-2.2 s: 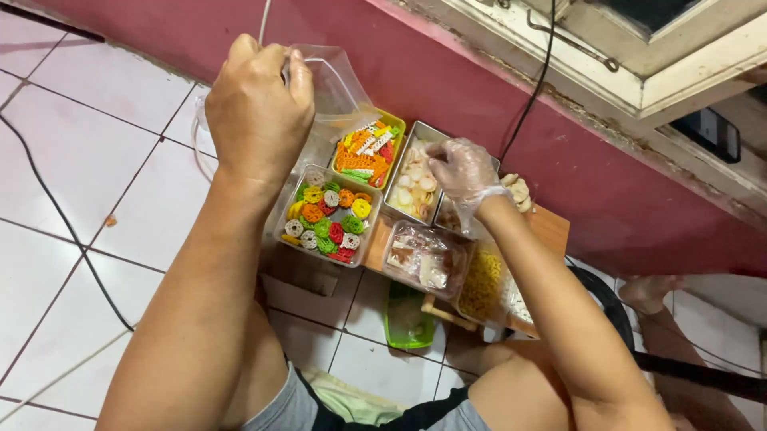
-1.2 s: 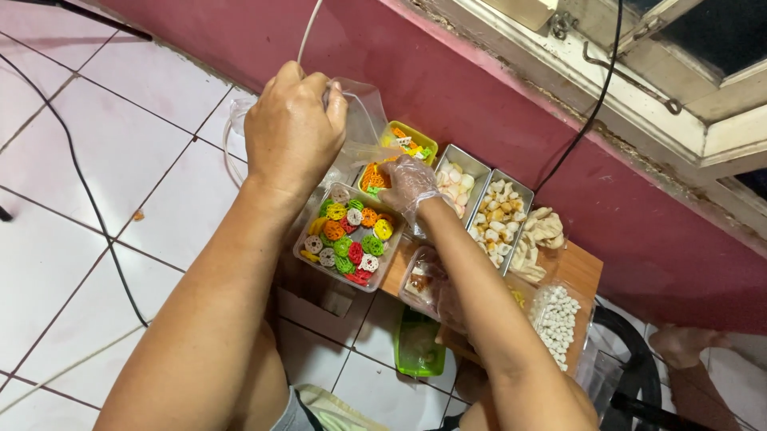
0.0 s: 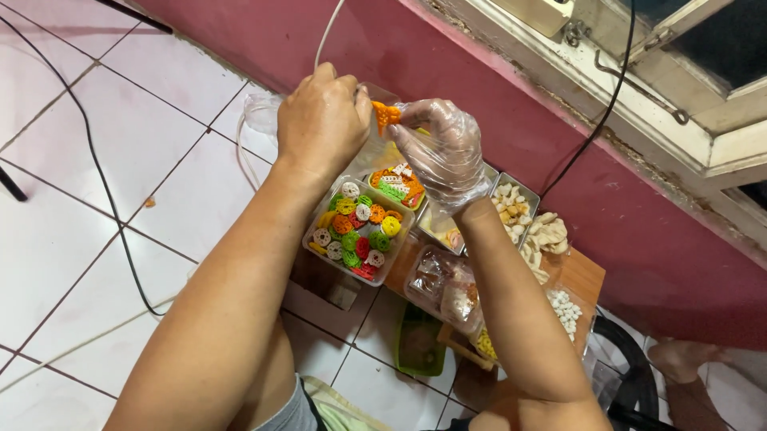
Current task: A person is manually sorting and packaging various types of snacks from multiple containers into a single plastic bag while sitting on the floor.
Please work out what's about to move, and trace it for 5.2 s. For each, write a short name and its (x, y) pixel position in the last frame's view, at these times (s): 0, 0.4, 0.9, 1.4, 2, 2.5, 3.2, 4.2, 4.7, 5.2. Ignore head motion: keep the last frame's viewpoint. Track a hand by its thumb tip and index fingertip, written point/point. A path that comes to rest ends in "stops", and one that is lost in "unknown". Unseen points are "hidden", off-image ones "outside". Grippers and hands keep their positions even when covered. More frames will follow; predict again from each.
orange lattice stick crackers: (385, 116) (352, 159) hidden hidden hidden (348, 170) (346, 160) (348, 165) (346, 170) (340, 170)
yellow lattice stick cracker: hidden hidden hidden hidden (406, 149) (396, 112) hidden hidden hidden hidden
right hand: (389, 130)/(399, 117) (430, 119)/(432, 109) (404, 182)/(398, 153) (389, 171)/(407, 160) (417, 161)/(415, 150) (406, 123)/(414, 105) (413, 194)/(410, 190) (410, 192)/(409, 195) (402, 194)/(393, 188) (404, 172)/(409, 172)

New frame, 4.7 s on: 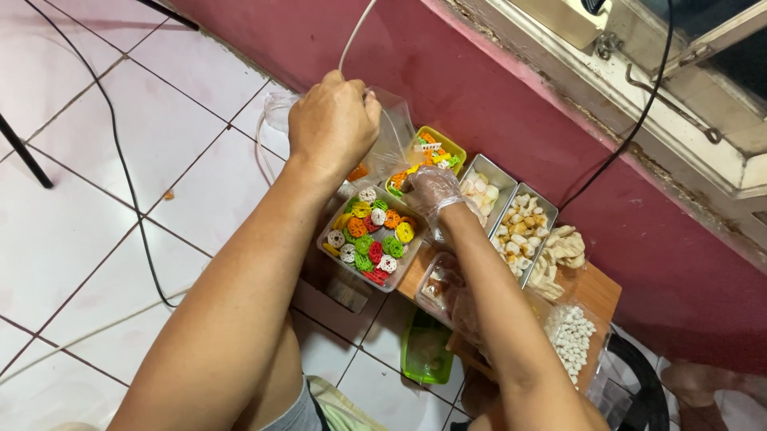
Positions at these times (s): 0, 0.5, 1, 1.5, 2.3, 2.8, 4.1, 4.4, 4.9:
clear plastic zip bag: (383, 136) (380, 138) (377, 141) (372, 126) (368, 126) (369, 128) (381, 149) stops
orange lattice stick crackers: (357, 172) (351, 173) (353, 174) (351, 159) (343, 164) (343, 166) hidden hidden hidden
green lattice stick cracker: hidden hidden (396, 130) (353, 149) (346, 156) (346, 158) hidden hidden hidden
red flower-shaped cracker: (372, 225) (372, 225) (372, 225) (372, 225) (372, 225) hidden (401, 123) (403, 125) (388, 146)
left hand: (364, 95)/(355, 102) (360, 94)/(354, 102) (362, 94)/(354, 102) (345, 73)/(337, 82) (343, 79)/(334, 86) (344, 82)/(334, 85) (373, 99)/(362, 101) stops
right hand: (413, 198)/(404, 191) (416, 175)/(421, 176) (401, 138)/(407, 117) (427, 154)/(424, 151) (382, 230)/(367, 208) (376, 215)/(376, 210) (404, 136)/(408, 113) (409, 140)/(411, 110) (407, 142)/(411, 111)

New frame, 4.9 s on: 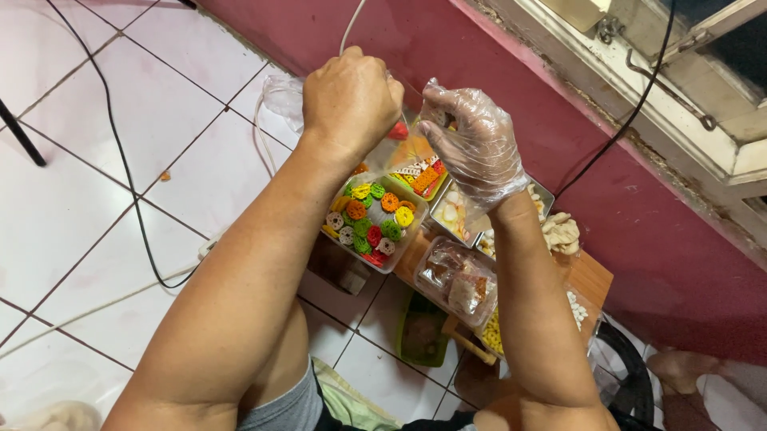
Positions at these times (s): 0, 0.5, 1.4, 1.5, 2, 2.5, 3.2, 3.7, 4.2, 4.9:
clear plastic zip bag: (391, 134) (394, 131) (433, 242) (439, 253) (467, 228) (497, 125) (493, 150) (490, 155) (486, 158) (484, 165)
red flower-shaped cracker: (398, 131) (370, 159) hidden hidden hidden hidden hidden hidden hidden hidden
pinch of pale round chips: hidden hidden hidden hidden hidden hidden hidden hidden (465, 200) (578, 154)
left hand: (383, 79)/(371, 88) (387, 71)/(372, 77) (435, 192)/(419, 203) (444, 219)/(419, 221) (457, 183)/(454, 186) (483, 102)/(466, 109) (491, 123)/(480, 126) (481, 122)/(475, 128) stops
right hand: (420, 126)/(426, 93) (417, 140)/(429, 112) (483, 256)/(477, 250) (488, 273)/(481, 271) (554, 223)/(537, 185) (475, 218)/(473, 201) (455, 217)/(449, 207) (455, 219)/(451, 212) (459, 205)/(463, 199) (575, 156)/(595, 152)

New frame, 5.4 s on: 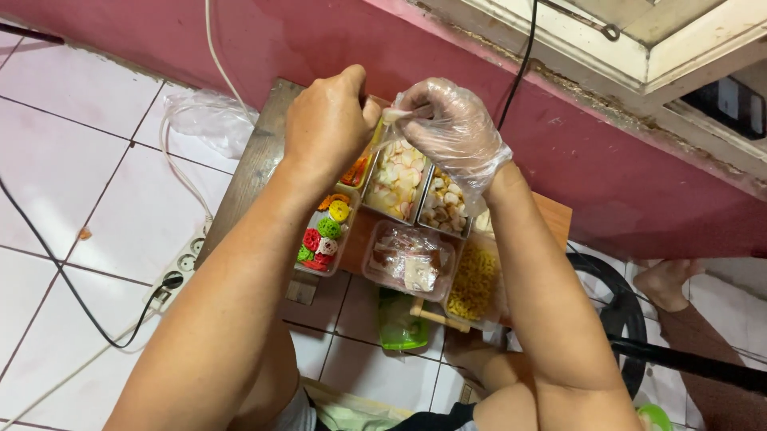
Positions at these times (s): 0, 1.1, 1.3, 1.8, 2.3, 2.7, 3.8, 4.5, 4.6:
clear plastic zip bag: (372, 141) (370, 144) (370, 146) (362, 133) (360, 135) (359, 136) (361, 141) (359, 151) (360, 150)
pinch of pale round chips: hidden hidden hidden hidden hidden hidden (438, 107) (375, 118) (376, 120)
left hand: (364, 103)/(353, 104) (363, 105)/(352, 109) (362, 105)/(353, 108) (342, 99)/(334, 98) (338, 99)/(333, 100) (337, 99)/(334, 99) (345, 101)/(335, 102) (348, 108)/(339, 114) (351, 108)/(339, 113)
right hand: (409, 127)/(404, 110) (407, 125)/(395, 110) (403, 125)/(389, 103) (432, 84)/(441, 74) (383, 193)/(386, 199) (383, 196)/(379, 192) (440, 104)/(450, 94) (377, 124)/(375, 117) (380, 126)/(374, 120)

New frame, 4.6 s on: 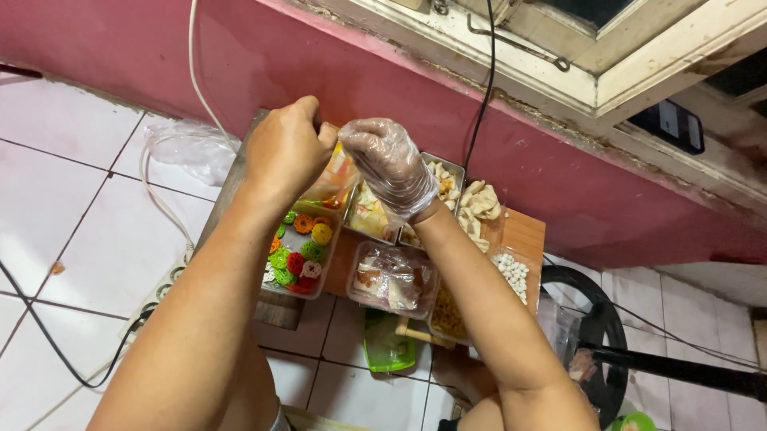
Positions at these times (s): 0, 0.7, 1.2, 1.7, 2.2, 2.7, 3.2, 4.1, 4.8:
pinch of pale round chips: hidden hidden hidden hidden hidden hidden (394, 148) (345, 147) hidden
right hand: (349, 147)/(343, 141) (345, 148)/(336, 132) (411, 104)/(407, 100) (369, 224)/(366, 194) (367, 219)/(366, 202) (379, 210)/(374, 203) (394, 141)/(404, 132) (346, 147)/(340, 133) (352, 169)/(346, 141)

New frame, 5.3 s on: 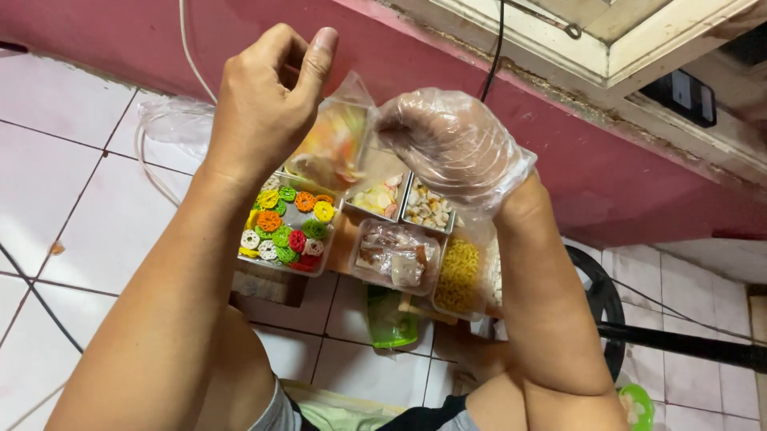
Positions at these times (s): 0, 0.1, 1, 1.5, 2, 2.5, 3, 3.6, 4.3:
clear plastic zip bag: (336, 134) (342, 132) (385, 165) (384, 169) (384, 164) (383, 164) (384, 169) (385, 171) (381, 175)
left hand: (331, 38)/(309, 85) (332, 45)/(312, 85) (361, 107)/(361, 120) (352, 109)/(353, 123) (352, 108)/(345, 117) (350, 109)/(343, 119) (356, 118)/(354, 128) stops
right hand: (389, 144)/(379, 127) (397, 149)/(384, 134) (470, 136)/(479, 121) (414, 215)/(421, 194) (443, 191)/(437, 177) (423, 209)/(419, 179) (422, 202)/(422, 189) (418, 206)/(420, 192) (426, 199)/(433, 186)

